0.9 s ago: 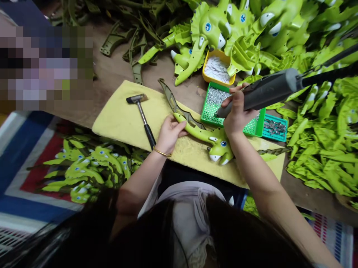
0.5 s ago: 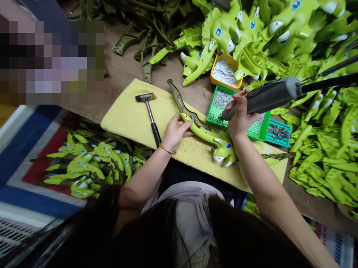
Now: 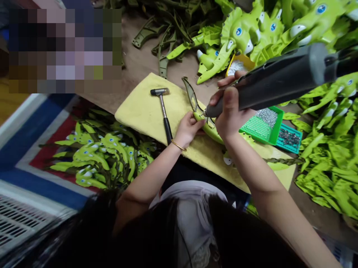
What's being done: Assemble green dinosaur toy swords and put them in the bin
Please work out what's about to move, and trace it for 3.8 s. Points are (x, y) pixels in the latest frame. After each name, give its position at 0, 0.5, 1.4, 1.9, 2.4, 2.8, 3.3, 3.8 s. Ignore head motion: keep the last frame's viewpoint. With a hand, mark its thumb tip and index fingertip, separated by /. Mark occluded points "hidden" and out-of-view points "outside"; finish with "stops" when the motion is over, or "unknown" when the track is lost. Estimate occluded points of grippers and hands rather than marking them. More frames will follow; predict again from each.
green dinosaur toy sword: (227, 151) (228, 151) (115, 149) (143, 137) (167, 112) (173, 109) (179, 117) (136, 133)
grey electric screwdriver: (268, 82) (289, 81) outside stops
left hand: (210, 120)/(199, 119) (203, 124)/(193, 114) (98, 162)/(72, 143) (143, 163)/(132, 144) (167, 147)/(165, 124) (174, 141)/(173, 135) (182, 146)/(177, 130) (139, 156)/(125, 132)
right hand: (228, 87)/(227, 65) (231, 86)/(223, 76) (245, 75)/(242, 75) (235, 74)/(245, 81) (244, 77)/(238, 75) (194, 132)/(186, 125) (191, 138)/(190, 134) (169, 135)/(170, 122)

